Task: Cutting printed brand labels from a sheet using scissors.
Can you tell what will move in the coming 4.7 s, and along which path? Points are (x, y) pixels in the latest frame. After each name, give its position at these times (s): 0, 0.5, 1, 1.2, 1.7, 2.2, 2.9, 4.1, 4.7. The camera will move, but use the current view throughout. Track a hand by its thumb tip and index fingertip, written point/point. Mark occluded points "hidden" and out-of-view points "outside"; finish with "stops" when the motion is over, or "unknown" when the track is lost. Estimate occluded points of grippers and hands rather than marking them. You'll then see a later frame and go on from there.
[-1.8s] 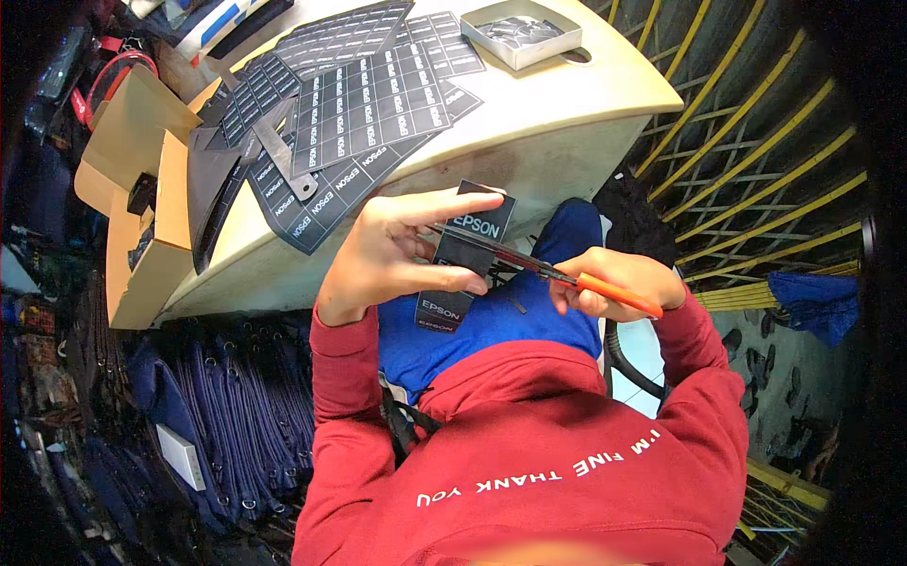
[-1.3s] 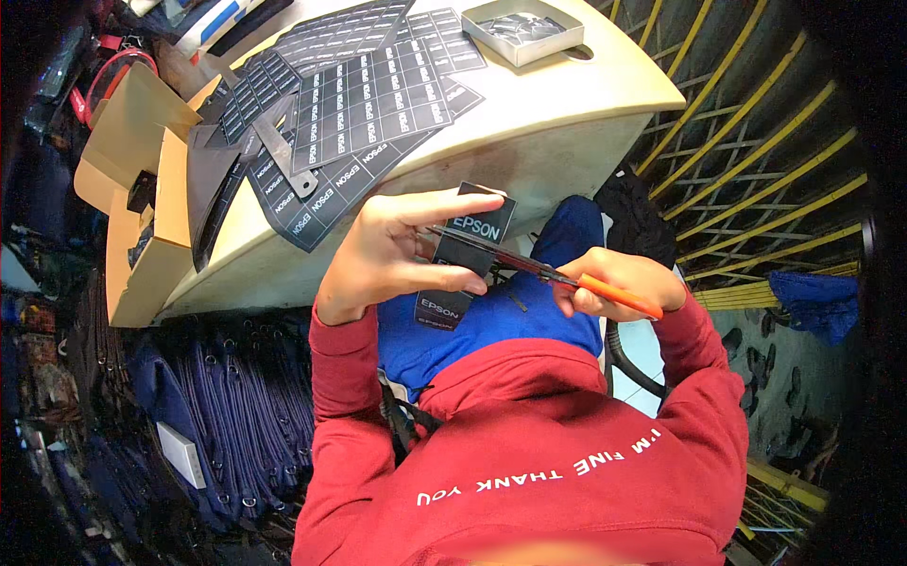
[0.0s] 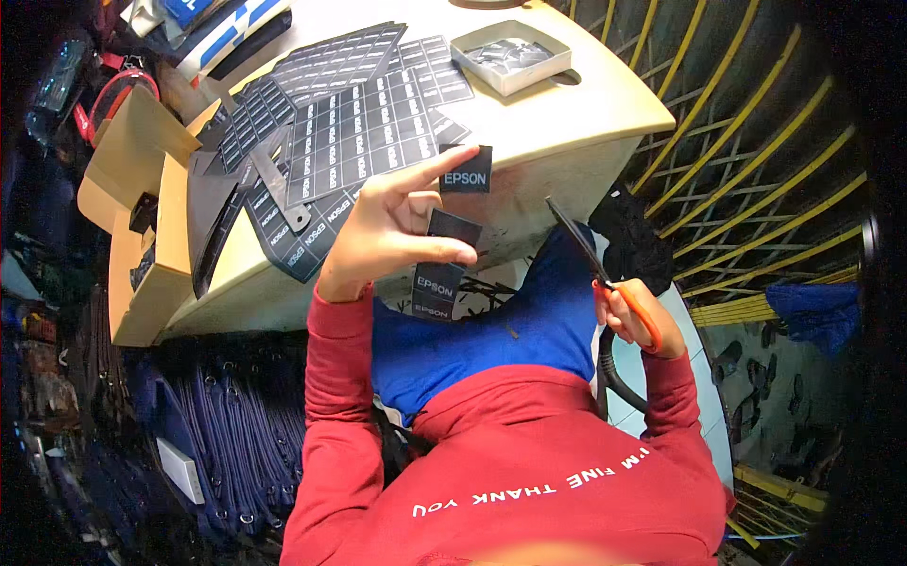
orange-handled scissors: (602, 277) (640, 273) (609, 258) (557, 254) (525, 208) (526, 260) (550, 288) stops
short black EPSON label strip: (444, 269) (490, 89) (511, 196) (508, 288) (486, 240) (419, 259) (427, 296) (435, 310) (436, 314)
left hand: (471, 251)/(468, 151) (514, 66)/(504, 20) (529, 192)/(497, 138) (528, 261)/(493, 226) (488, 249)/(466, 202) (435, 277)/(398, 223) (440, 323)/(421, 259) (446, 331)/(437, 272) (446, 332)/(438, 274)
right hand: (605, 297)/(608, 325) (647, 266)/(621, 300) (590, 285)/(579, 283) (534, 296)/(529, 273) (485, 241)/(483, 227) (523, 313)/(515, 267) (572, 322)/(565, 307) (558, 319)/(566, 314) (547, 323)/(576, 314)

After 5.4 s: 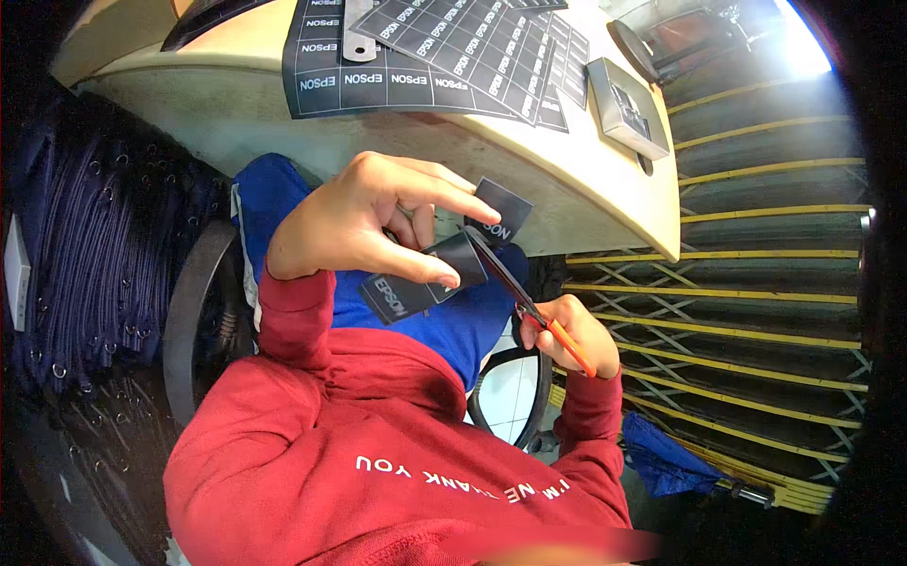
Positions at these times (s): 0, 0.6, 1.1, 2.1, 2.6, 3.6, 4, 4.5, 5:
orange-handled scissors: (534, 311) (552, 325) (542, 333) (593, 273) (563, 320) (536, 330) (533, 332) (531, 335) (522, 333)
short black EPSON label strip: (424, 279) (467, 245) (610, 114) (557, 254) (528, 238) (505, 274) (504, 276) stops
single black EPSON label: (499, 211) (537, 157) hidden hidden hidden hidden hidden hidden hidden
left hand: (443, 283)/(488, 219) (497, 237)/(533, 156) (634, 120)/(647, 77) (540, 279)/(570, 231) (510, 269)/(546, 209) (476, 298)/(528, 252) (474, 297)/(525, 256) (472, 302)/(524, 259) (470, 306)/(525, 259)
right hand: (532, 341)/(536, 343) (560, 341)/(534, 359) (555, 350)/(514, 363) (566, 289)/(558, 273) (557, 362)/(540, 335) (555, 380)/(524, 358) (551, 380)/(524, 359) (542, 373)/(530, 367) (524, 364)/(533, 366)

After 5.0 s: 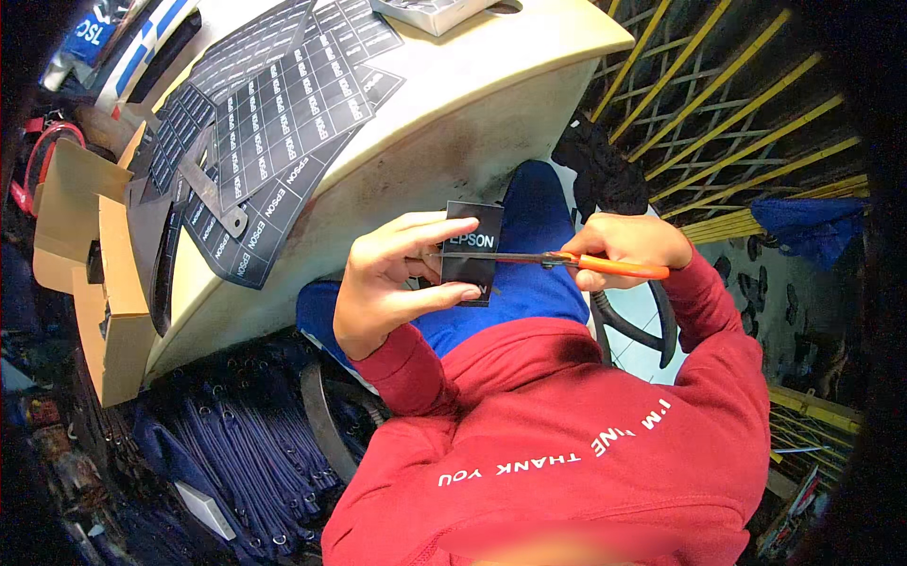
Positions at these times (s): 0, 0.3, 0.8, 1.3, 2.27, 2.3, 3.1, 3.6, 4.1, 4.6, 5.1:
orange-handled scissors: (553, 259) (551, 260) (579, 242) (590, 245) (544, 235) (542, 232) (462, 123) (463, 134) (488, 253) (451, 237) (447, 235)
short black EPSON label strip: (471, 255) (469, 257) (452, 196) outside hidden hidden hidden hidden hidden hidden hidden
black EPSON label sheet: (289, 120) (289, 120) (289, 120) (289, 120) (291, 123) (292, 126) (327, 156) (328, 163) (327, 167) (333, 167) (335, 167)
left hand: (466, 295)/(467, 221) (465, 295)/(466, 224) (469, 225)/(457, 165) outside (396, 128)/(366, 90) (395, 139)/(367, 95) (325, 247)/(332, 228) (385, 186)/(402, 181) (389, 183)/(389, 179) (395, 187)/(384, 179) (404, 186)/(390, 178)
right hand: (572, 287)/(593, 274) (569, 291)/(597, 274) (585, 264)/(606, 272) (599, 254)/(601, 290) (545, 244)/(544, 276) (543, 241)/(541, 272) (429, 149)/(435, 165) (450, 154)/(439, 177) (483, 272)/(483, 273) (455, 258)/(445, 271) (454, 259)/(443, 269)

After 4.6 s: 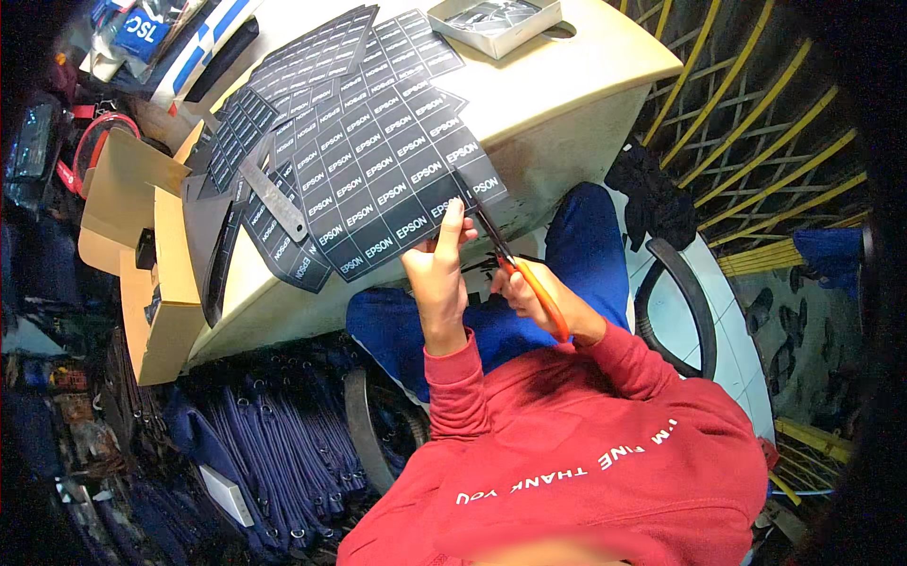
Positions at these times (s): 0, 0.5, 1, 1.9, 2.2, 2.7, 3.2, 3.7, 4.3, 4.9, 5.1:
orange-handled scissors: (506, 258) (503, 255) (502, 252) (500, 259) (501, 260) (502, 260) (502, 262) (490, 242) stops
left hand: (455, 205)/(445, 197) (464, 205)/(451, 196) (460, 206)/(451, 199) (459, 209)/(457, 203) (457, 209)/(454, 204) (459, 210)/(455, 205) (457, 207)/(452, 204) (463, 215)/(458, 214) (463, 216)/(458, 214) (460, 218)/(459, 214) (448, 210)/(441, 203)
right hand: (509, 278)/(498, 289) (508, 279)/(496, 287) (508, 278)/(498, 290) (501, 276)/(510, 306) (500, 276)/(513, 307) (500, 278)/(519, 307) (498, 281)/(517, 307) (494, 262)/(501, 292) stops

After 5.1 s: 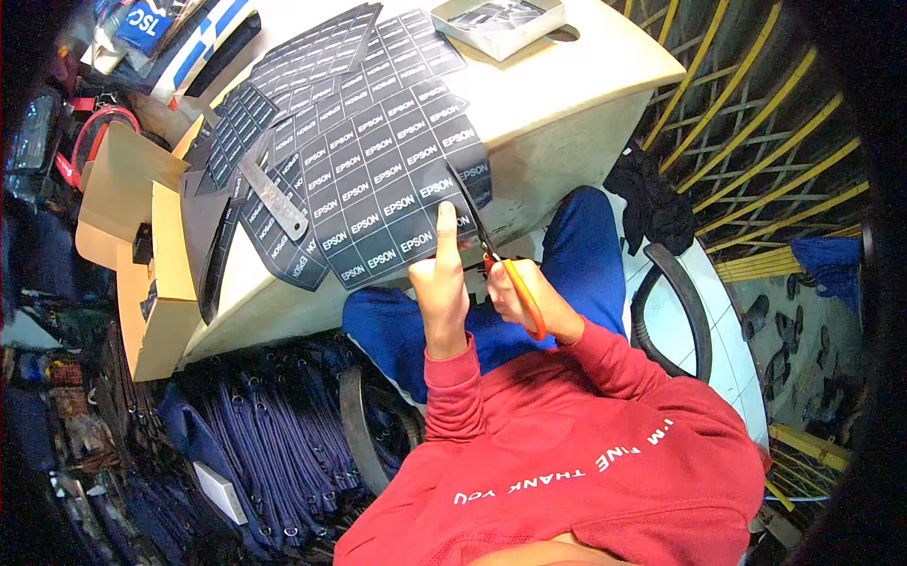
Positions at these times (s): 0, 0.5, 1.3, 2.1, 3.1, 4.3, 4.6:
orange-handled scissors: (489, 250) (498, 242) (503, 242) (502, 243) (504, 231) (505, 224) (505, 217)
black EPSON label sheet: (394, 184) (407, 189) (409, 188) (408, 190) (419, 191) (420, 196) (423, 201)
left hand: (449, 212)/(442, 204) (467, 224)/(458, 211) (475, 226)/(457, 206) (475, 234)/(460, 212) (481, 249)/(473, 232) (486, 255)/(474, 236) (494, 260)/(482, 240)
right hand: (491, 267)/(501, 300) (497, 256)/(491, 286) (500, 250)/(496, 287) (499, 250)/(505, 288) (504, 240)/(499, 277) (502, 230)/(498, 268) (504, 224)/(497, 259)

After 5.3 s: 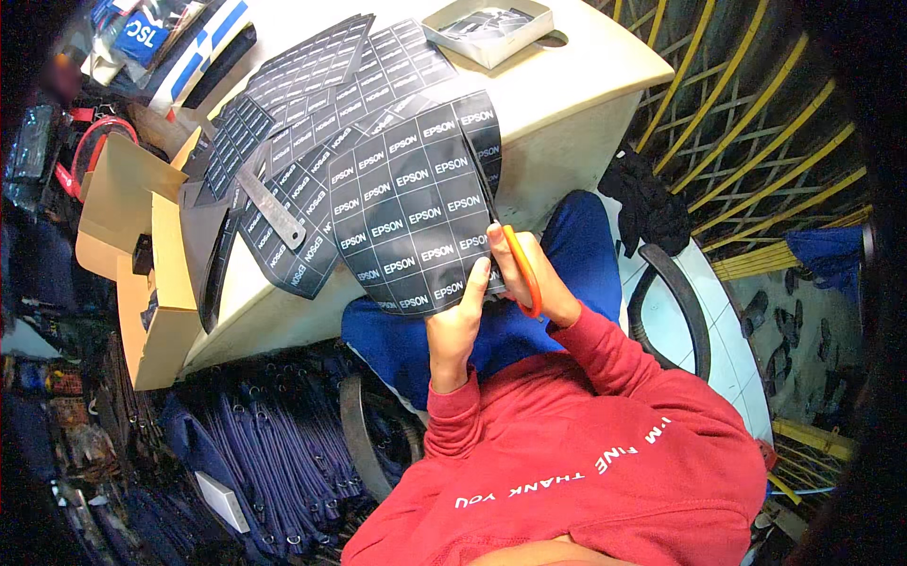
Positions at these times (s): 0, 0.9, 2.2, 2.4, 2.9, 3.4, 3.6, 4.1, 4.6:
orange-handled scissors: (496, 221) (498, 214) (498, 204) (497, 202) (491, 200) (498, 201) (497, 201) (542, 218) (501, 227)
black EPSON label sheet: (414, 208) (417, 209) (421, 210) (424, 204) (428, 209) (430, 203) (427, 202) (370, 126) (341, 136)
long black EPSON label strip: hidden hidden hidden hidden hidden hidden hidden (297, 105) (257, 195)
left hand: (483, 266)/(470, 248) (488, 271)/(475, 252) (489, 274)/(483, 268) (491, 320)/(489, 316) (451, 151)/(476, 82) (451, 147)/(483, 118) (448, 142)/(479, 115) (323, 74)/(317, 51) (263, 204)/(241, 179)
right hand: (495, 227)/(498, 269) (497, 219)/(496, 256) (489, 208)/(497, 247) (491, 208)/(501, 248) (489, 206)/(502, 246) (490, 210)/(509, 247) (492, 212)/(510, 248) (547, 229)/(544, 279) (497, 244)/(504, 282)

